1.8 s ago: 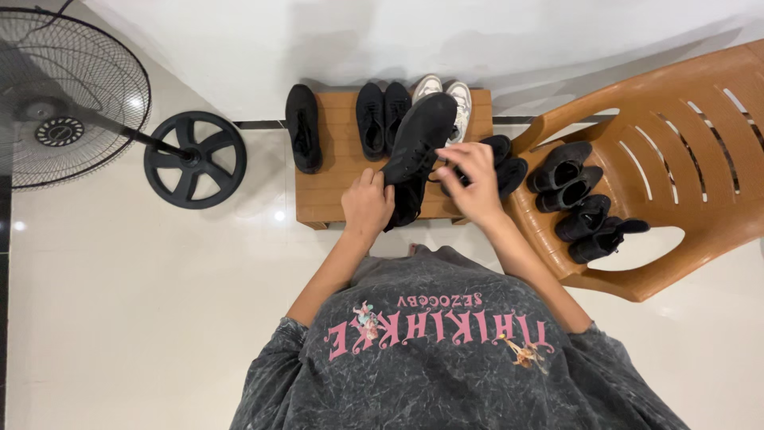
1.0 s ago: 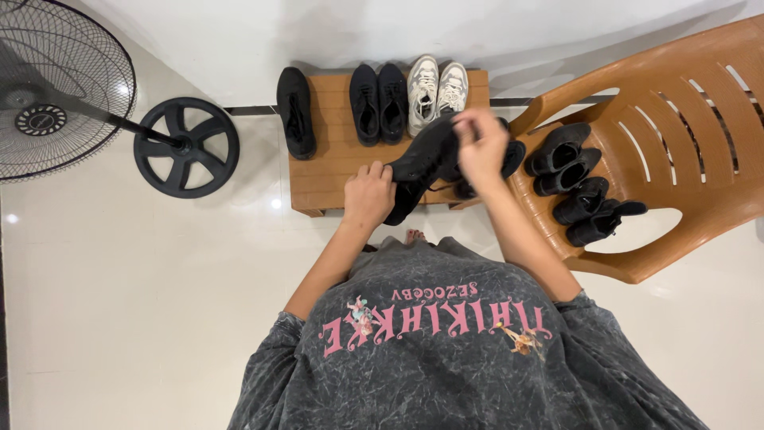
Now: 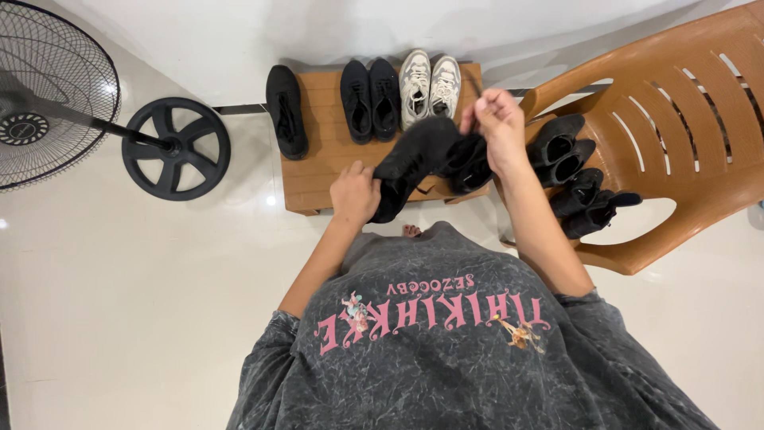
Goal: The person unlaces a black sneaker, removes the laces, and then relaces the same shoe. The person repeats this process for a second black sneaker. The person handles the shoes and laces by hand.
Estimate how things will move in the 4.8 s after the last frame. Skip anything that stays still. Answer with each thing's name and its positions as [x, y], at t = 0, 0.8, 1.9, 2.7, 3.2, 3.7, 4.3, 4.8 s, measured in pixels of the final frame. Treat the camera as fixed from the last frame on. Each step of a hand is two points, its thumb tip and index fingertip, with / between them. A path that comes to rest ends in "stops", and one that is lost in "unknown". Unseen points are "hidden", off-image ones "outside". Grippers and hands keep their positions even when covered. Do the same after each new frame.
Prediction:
black sneaker: [409, 164] [405, 130] [411, 128] [401, 133] [390, 132] [390, 130] [378, 115] [405, 118]
black shoelace: [470, 102] [408, 142] [410, 141] [404, 140] [400, 139] [416, 155] [378, 121] [408, 132]
left hand: [377, 180]/[373, 172] [377, 168]/[371, 158] [385, 167]/[379, 153] [373, 169]/[367, 154] [366, 169]/[357, 156] [361, 168]/[354, 155] [359, 160]/[357, 153] [377, 168]/[372, 150]
right hand: [477, 102]/[477, 105] [402, 166]/[407, 162] [420, 158]/[419, 140] [408, 143]/[412, 141] [438, 144]/[439, 132] [423, 155]/[423, 158] [422, 168]/[416, 159] [416, 148]/[420, 145]

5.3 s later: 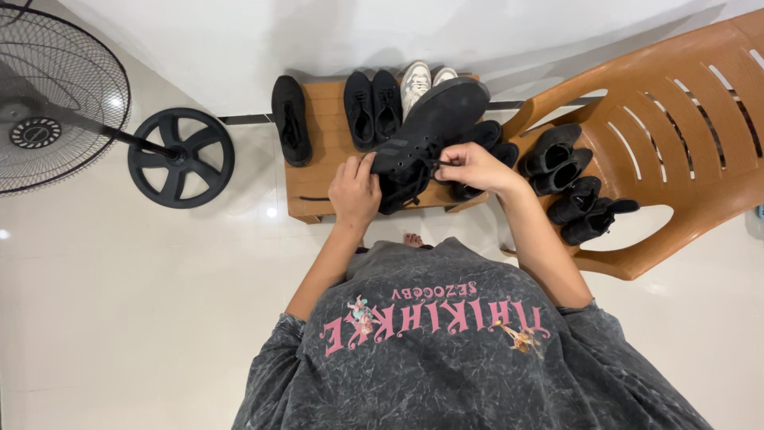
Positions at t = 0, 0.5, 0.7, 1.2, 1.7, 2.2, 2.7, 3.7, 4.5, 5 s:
black sneaker: [423, 140] [412, 134] [406, 128] [395, 128] [403, 132] [408, 134] [390, 128] [419, 137] [415, 142] [408, 137]
black shoelace: [434, 160] [432, 146] [431, 144] [432, 155] [413, 146] [413, 152] [425, 156] [420, 149] [419, 149] [422, 140]
left hand: [371, 173]/[373, 153] [368, 167]/[367, 151] [364, 164]/[363, 150] [354, 163]/[351, 149] [367, 168]/[363, 159] [372, 170]/[370, 158] [360, 164]/[356, 157] [384, 176]/[381, 160] [385, 177]/[381, 163] [373, 172]/[369, 158]
right hand: [441, 171]/[452, 173] [451, 148]/[466, 143] [460, 142]/[465, 136] [469, 155]/[470, 142] [424, 160]/[428, 156] [419, 166]/[426, 161] [467, 138]/[475, 138] [424, 158]/[426, 147] [422, 155]/[422, 148] [460, 137]/[467, 122]

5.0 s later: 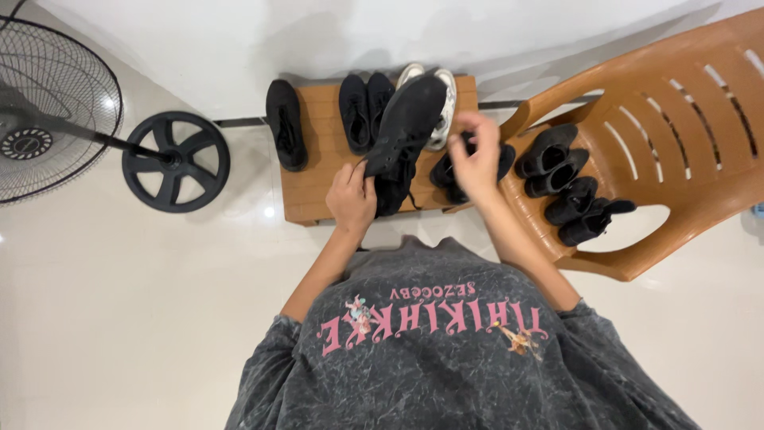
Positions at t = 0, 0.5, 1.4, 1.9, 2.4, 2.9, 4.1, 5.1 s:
black sneaker: [403, 141] [404, 146] [403, 151] [404, 153] [379, 139] [399, 142] [411, 142] [402, 139]
black shoelace: [418, 143] [441, 136] [446, 130] [425, 164] [416, 167] [407, 151] [434, 146] [412, 147]
left hand: [369, 176]/[366, 162] [366, 177]/[363, 165] [370, 183]/[366, 168] [371, 181]/[368, 169] [351, 172]/[345, 165] [364, 179]/[360, 165] [375, 183]/[370, 165] [373, 182]/[364, 175]
right hand: [455, 140]/[461, 125] [479, 116]/[478, 118] [477, 118]/[480, 111] [450, 124]/[452, 121] [443, 156]/[444, 144] [411, 157]/[413, 158] [465, 140]/[462, 129] [420, 158]/[420, 151]

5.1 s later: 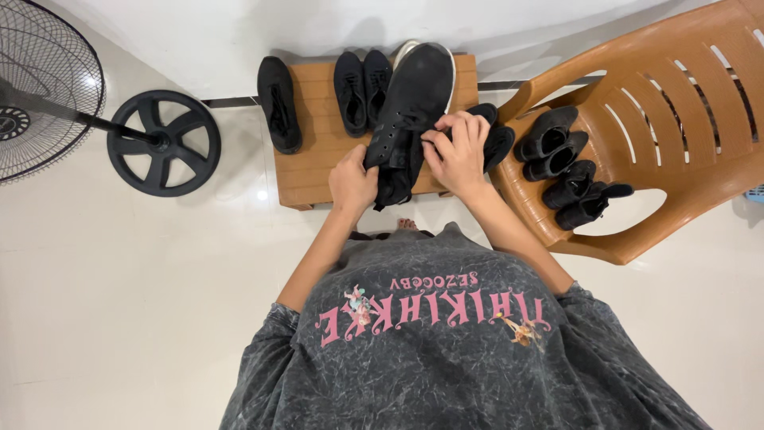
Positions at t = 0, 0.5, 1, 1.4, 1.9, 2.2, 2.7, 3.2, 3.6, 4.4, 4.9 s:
black sneaker: [406, 122] [393, 119] [399, 123] [392, 129] [406, 134] [411, 131] [419, 131] [401, 137] [415, 146] [415, 144] [411, 139]
black shoelace: [417, 131] [420, 125] [411, 130] [419, 133] [412, 141] [425, 151] [427, 132] [418, 131] [424, 143] [427, 140] [420, 139]
right hand: [425, 143]/[425, 136] [494, 116]/[503, 98] [423, 147]/[426, 140] [467, 123]/[474, 110] [412, 168]/[415, 163] [418, 148]/[418, 139] [438, 129]/[440, 126] [442, 133]/[445, 116] [433, 138]/[431, 136] [439, 128]/[440, 127] [426, 144]/[424, 131]

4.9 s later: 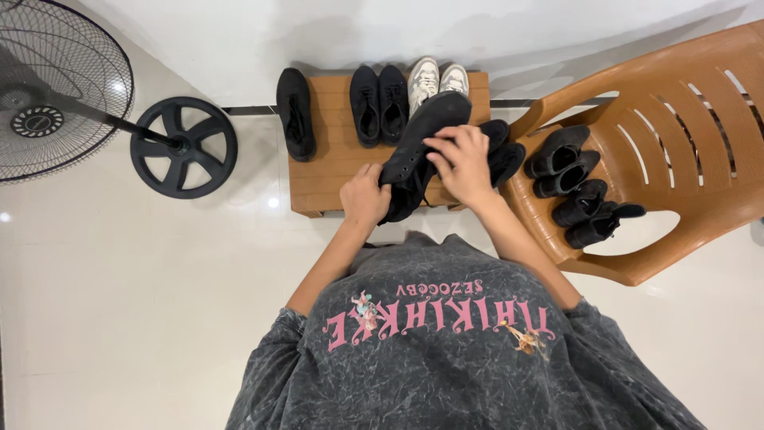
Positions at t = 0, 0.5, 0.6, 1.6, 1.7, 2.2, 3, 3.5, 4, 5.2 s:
black sneaker: [418, 153] [418, 154] [417, 154] [392, 144] [390, 137] [408, 143] [422, 141] [426, 152] [423, 140] [418, 138]
black shoelace: [427, 153] [476, 119] [475, 117] [431, 161] [430, 151] [425, 149] [433, 154] [439, 165] [426, 166] [432, 149]
left hand: [388, 185]/[382, 171] [385, 183]/[379, 169] [384, 183]/[378, 170] [363, 179]/[359, 173] [364, 177]/[358, 169] [377, 182]/[370, 169] [381, 182]/[380, 161] [381, 186]/[380, 159] [410, 179]/[399, 162] [404, 167]/[397, 168]
right hand: [432, 158]/[431, 145] [503, 102]/[506, 103] [493, 112]/[498, 108] [462, 145]/[461, 138] [454, 151]/[456, 141] [436, 156]/[438, 156] [438, 150]/[442, 152] [444, 154]/[446, 159] [440, 144]/[440, 155] [453, 165]/[445, 153]

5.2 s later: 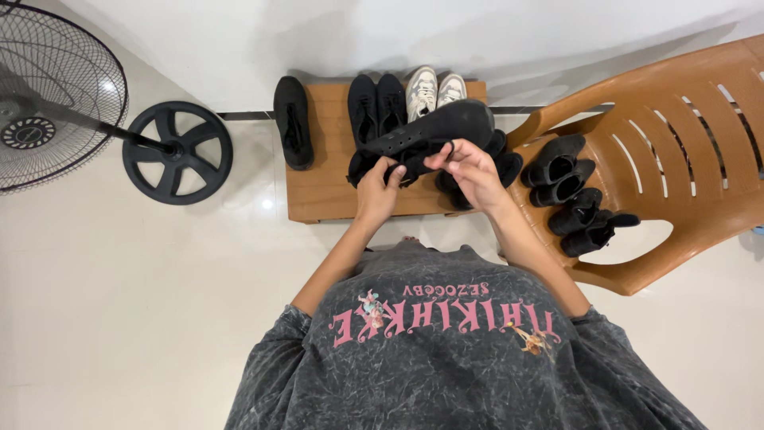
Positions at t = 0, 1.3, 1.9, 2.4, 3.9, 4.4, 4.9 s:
black sneaker: [418, 139] [399, 142] [379, 150] [359, 158] [399, 130] [382, 169] [395, 156]
black shoelace: [432, 149] [482, 103] [403, 139] [444, 123] [425, 133] [403, 155] [412, 152]
left hand: [403, 167]/[396, 169] [384, 154]/[374, 155] [373, 163]/[365, 163] [357, 166]/[349, 169] [376, 168]/[357, 156] [366, 164]/[360, 140] [397, 178]/[376, 144]
right hand: [452, 165]/[445, 153] [517, 96]/[521, 95] [401, 146]/[405, 142] [509, 95]/[512, 99] [430, 132]/[432, 131] [404, 158]/[407, 151] [417, 155]/[421, 150]

